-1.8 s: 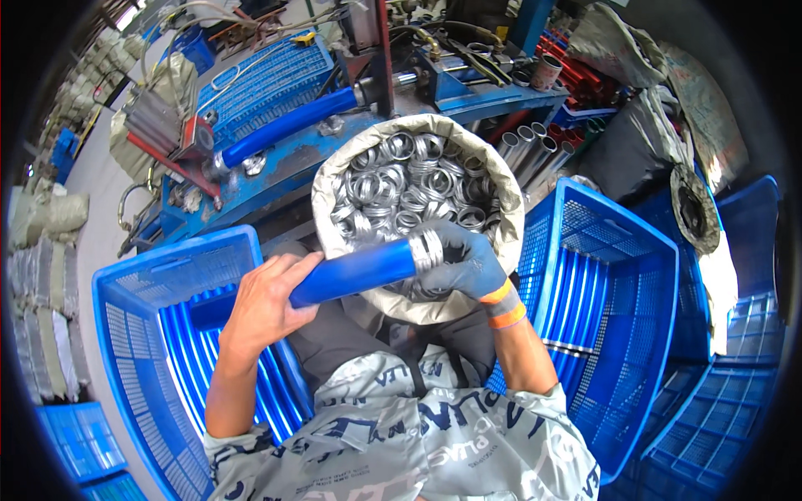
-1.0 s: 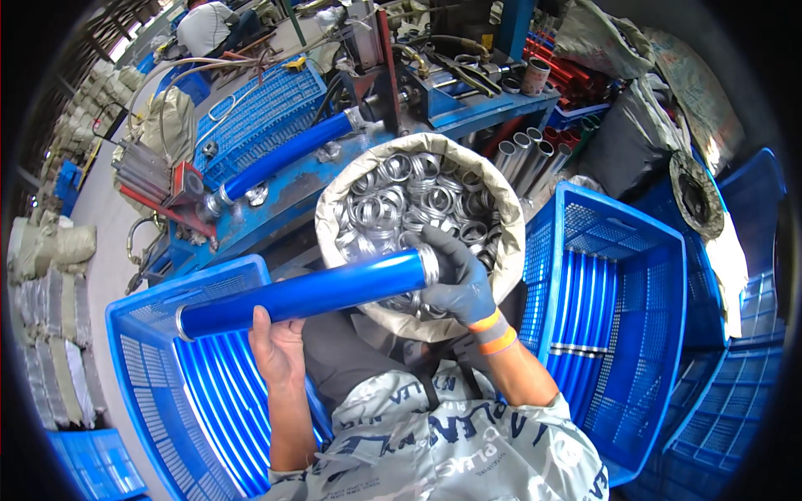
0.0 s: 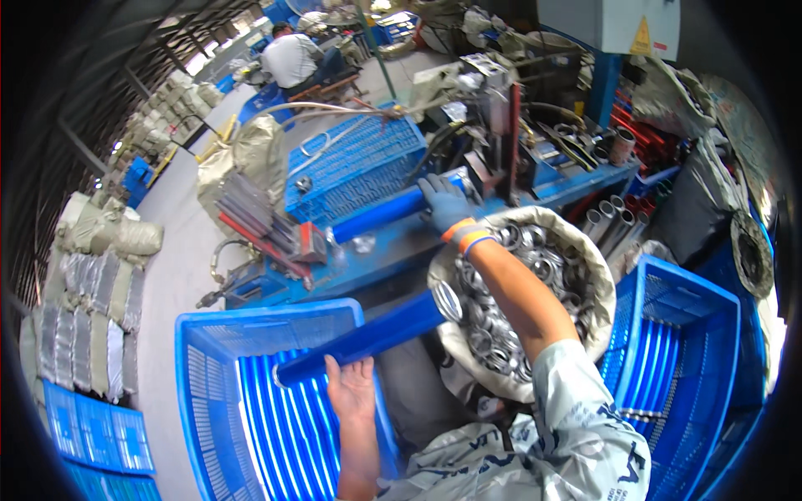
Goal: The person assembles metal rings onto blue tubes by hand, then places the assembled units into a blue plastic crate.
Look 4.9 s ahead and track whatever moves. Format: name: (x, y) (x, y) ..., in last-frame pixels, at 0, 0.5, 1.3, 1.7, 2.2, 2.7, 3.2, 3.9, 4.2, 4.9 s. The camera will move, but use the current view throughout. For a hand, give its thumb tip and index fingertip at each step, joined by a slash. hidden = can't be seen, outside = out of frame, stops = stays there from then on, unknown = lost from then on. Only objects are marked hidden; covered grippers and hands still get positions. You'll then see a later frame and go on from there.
blue metal tube: (366, 339) (365, 315) (410, 210) (405, 204) stops
blue metal tube: (391, 209) (366, 162) (742, 374) (620, 453) (570, 445) (575, 443) hidden hidden hidden hidden
white sack of metal rings: (520, 301) (520, 301) (520, 301) (520, 301) (520, 301) (521, 303) (540, 299) (522, 290) (529, 288) (514, 298)
threaded silver ring: (447, 302) (456, 281) (480, 186) hidden hidden hidden (472, 182) stops
left hand: (326, 358)/(342, 340) (347, 327)/(352, 312) (399, 204)/(405, 215) (359, 207)/(369, 210) (398, 242)/(394, 240) (435, 283)/(416, 269) (445, 259)/(447, 260) (418, 254)/(429, 257) (457, 282)/(457, 279) (423, 333)/(438, 317)
right hand: (428, 203)/(426, 179) (457, 189)/(455, 150) (703, 398)/(716, 388) (588, 485)/(601, 480) (549, 482)/(559, 482) (563, 448)/(562, 450) (610, 294)/(635, 278) (617, 282)/(619, 282) (613, 273)/(616, 265) (607, 342)/(592, 327)

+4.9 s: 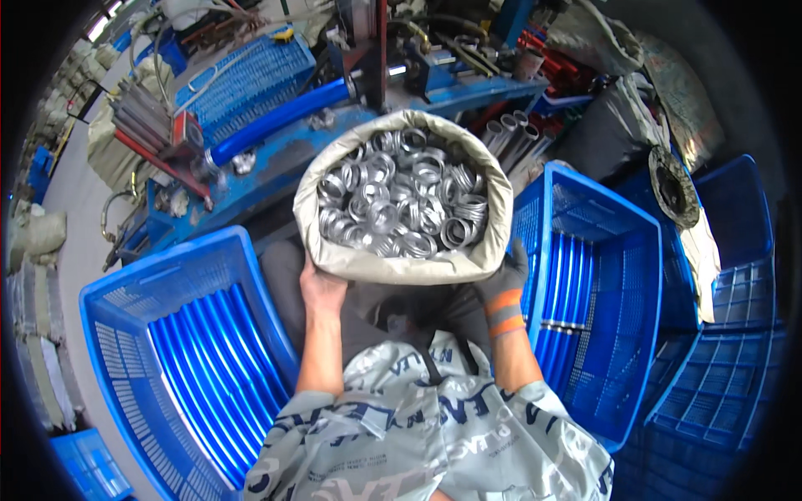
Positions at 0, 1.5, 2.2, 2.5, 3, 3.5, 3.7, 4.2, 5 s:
blue metal tube: (278, 118) (278, 118) (278, 118) (278, 118) (278, 118) (268, 77) (240, 81) (629, 124) (558, 366)
threaded silver ring: (351, 88) (351, 88) (351, 88) (351, 88) (351, 88) (331, 25) (234, 37) hidden hidden
left hand: (308, 247)/(322, 228) (338, 138)/(348, 151) (326, 251)/(327, 259) (323, 269)/(332, 257) (277, 166)/(264, 150) (268, 100)/(243, 82) (267, 112)/(245, 104) (610, 230)/(596, 154) (277, 163)/(272, 158)
right hand: (515, 241)/(496, 226) (434, 104)/(448, 114) (492, 223)/(488, 231) (494, 251)/(484, 237) (539, 239)/(537, 232) (513, 241)/(510, 232) (511, 229)/(506, 217) (606, 241)/(633, 186) (533, 403)/(547, 396)

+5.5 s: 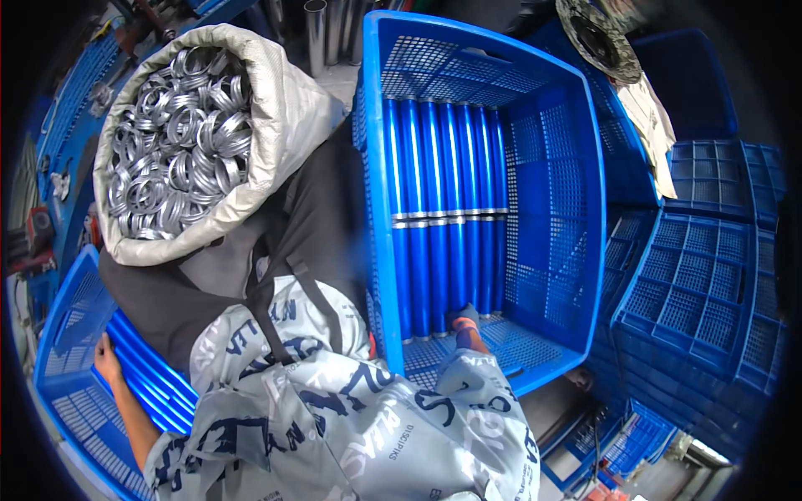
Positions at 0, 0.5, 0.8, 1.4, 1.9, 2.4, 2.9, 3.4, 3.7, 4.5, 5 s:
blue metal tube: hidden hidden hidden (206, 417) (223, 412) (176, 399) (77, 366) (75, 273) (78, 288) (87, 294) (62, 307)
threaded silver ring: hidden hidden hidden hidden hidden hidden hidden (159, 171) (143, 174) (135, 183) hidden
threaded silver ring: hidden hidden hidden hidden hidden hidden hidden (240, 196) (215, 205) (213, 191) (182, 189)
left hand: (121, 301)/(119, 300) (178, 376)/(173, 385) (218, 390)/(215, 400) (212, 408)/(203, 419) (230, 409)/(213, 414) (180, 396)/(180, 395) (70, 378)/(68, 338) (96, 300)/(72, 266) (88, 312)/(74, 261) (99, 309)/(81, 260) (43, 327)/(47, 297)
right hand: (457, 318)/(470, 315) (474, 221)/(479, 218) (325, 81)/(332, 46) (198, 182)/(180, 158) (203, 148)/(199, 123) (184, 185)/(180, 163) (205, 140)/(208, 124) (179, 151)/(152, 168) (140, 193)/(148, 153) (139, 217)/(136, 165) (152, 170)/(149, 181)

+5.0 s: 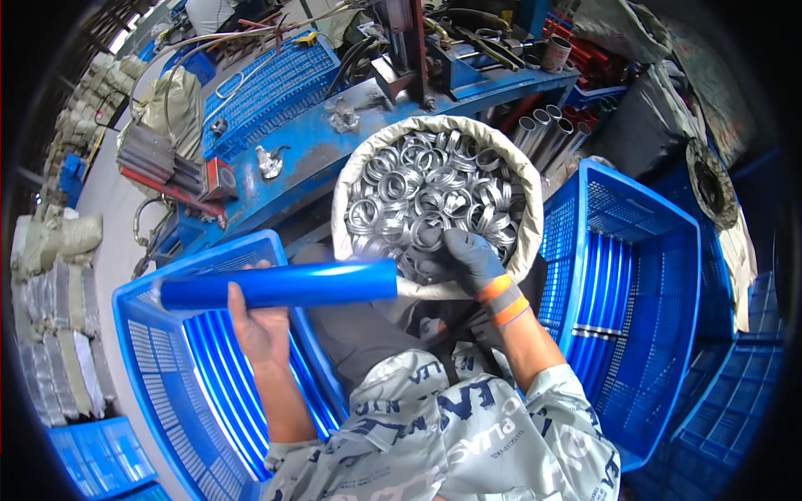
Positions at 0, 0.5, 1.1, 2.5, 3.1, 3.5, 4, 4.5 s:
blue metal tube: (276, 286) (300, 279) (305, 206) (304, 123) stops
blue metal tube: hidden hidden hidden hidden hidden hidden (283, 381) (242, 341)
blue metal tube: hidden hidden hidden hidden hidden hidden (289, 373) (246, 331)
threaded silver ring: (157, 294) (186, 318) (213, 245) hidden hidden hidden hidden hidden
threaded silver ring: (442, 253) (416, 241) (394, 177) (373, 85) stops
left hand: (231, 286)/(246, 264) (268, 291)/(276, 265) (273, 217)/(292, 201) (255, 223)/(260, 223) (293, 380)/(281, 390) (268, 362)/(239, 367) (297, 366)/(263, 369) (290, 361)/(250, 364)
right hand: (445, 234)/(425, 236) (415, 264)/(414, 214) (452, 208)/(465, 174) (460, 204)/(467, 175) (459, 197)/(454, 164) (473, 182)/(470, 160) (467, 193)/(458, 161) (468, 193)/(471, 163)

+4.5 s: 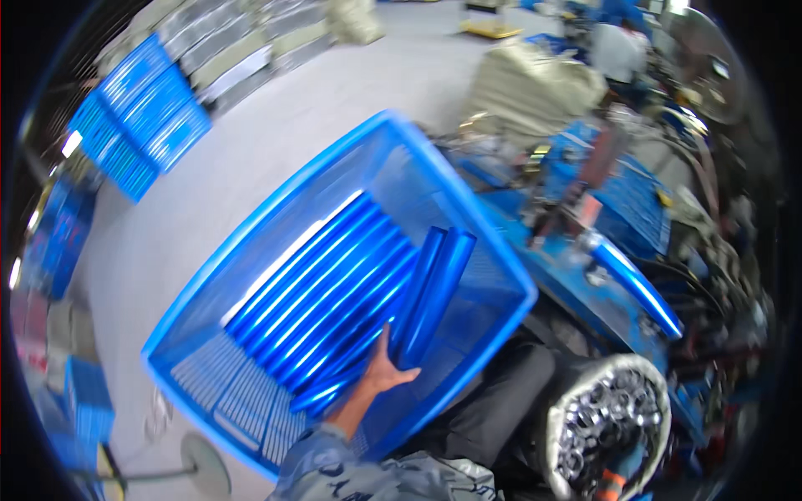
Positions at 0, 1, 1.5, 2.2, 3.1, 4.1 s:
blue metal tube: (411, 307) (631, 410) (630, 399) (588, 432) (584, 411) (580, 424)
blue metal tube: (430, 313) (623, 430) (627, 416) stops
threaded silver ring: hidden (622, 498) (632, 486) (628, 483) (585, 350) (544, 356)
threaded silver ring: hidden hidden outside outside (599, 477) (617, 477)
left hand: (421, 372)/(388, 324) (606, 444)/(638, 399) (600, 424)/(634, 391) (569, 435)/(611, 425) (588, 411)/(597, 387) (571, 413)/(576, 386)
right hand: (624, 440)/(644, 428) outside/(632, 482) outside/(646, 467) outside/(639, 461) (610, 467)/(605, 466) (614, 490)/(635, 451)

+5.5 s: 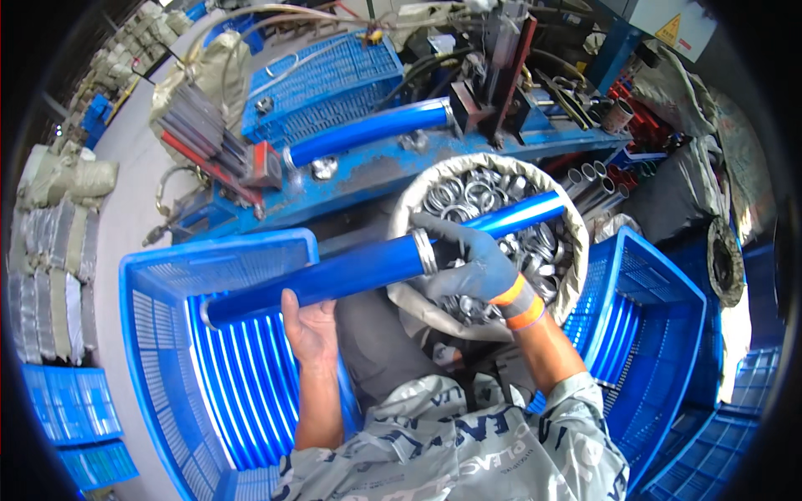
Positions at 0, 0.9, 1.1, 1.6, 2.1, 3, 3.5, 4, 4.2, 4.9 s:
blue metal tube: (367, 130) (485, 5) (658, 95) (678, 185) (674, 365) (564, 417) hidden hidden hidden hidden
blue metal tube: (316, 283) (340, 167) (362, 122) (355, 129) (375, 131) stops
blue metal tube: (482, 227) (482, 227) (482, 227) (482, 227) (482, 227) (491, 215) (432, 225) (368, 279) (377, 275) (424, 275)
threaded silver ring: (288, 158) outside hidden (723, 78) hidden hidden hidden hidden hidden hidden
threaded silver ring: (447, 113) (524, 179) (550, 207) (581, 293) hidden hidden hidden hidden hidden hidden
threaded silver ring: (207, 313) (224, 204) (266, 156) (270, 162) hidden hidden hidden (290, 161) stops
threaded silver ring: (425, 252) (457, 146) (457, 107) (437, 113) hidden hidden hidden (453, 115) stops
left hand: (285, 295)/(300, 268) (309, 182)/(329, 173) (352, 122)/(362, 128) (354, 125)/(363, 136) (340, 127)/(357, 145) (468, 251)/(454, 207) (413, 264)/(391, 222) (369, 317)/(342, 282) (371, 314)/(348, 279) (395, 311)/(384, 268)
right hand: (432, 275)/(421, 220) (483, 89)/(503, 53) (613, 163)/(607, 127) (640, 269)/(628, 233) (645, 387)/(660, 384) (549, 438)/(549, 436) (570, 295)/(585, 261) (476, 232)/(477, 208) (488, 234)/(493, 211) (526, 256)/(523, 247)

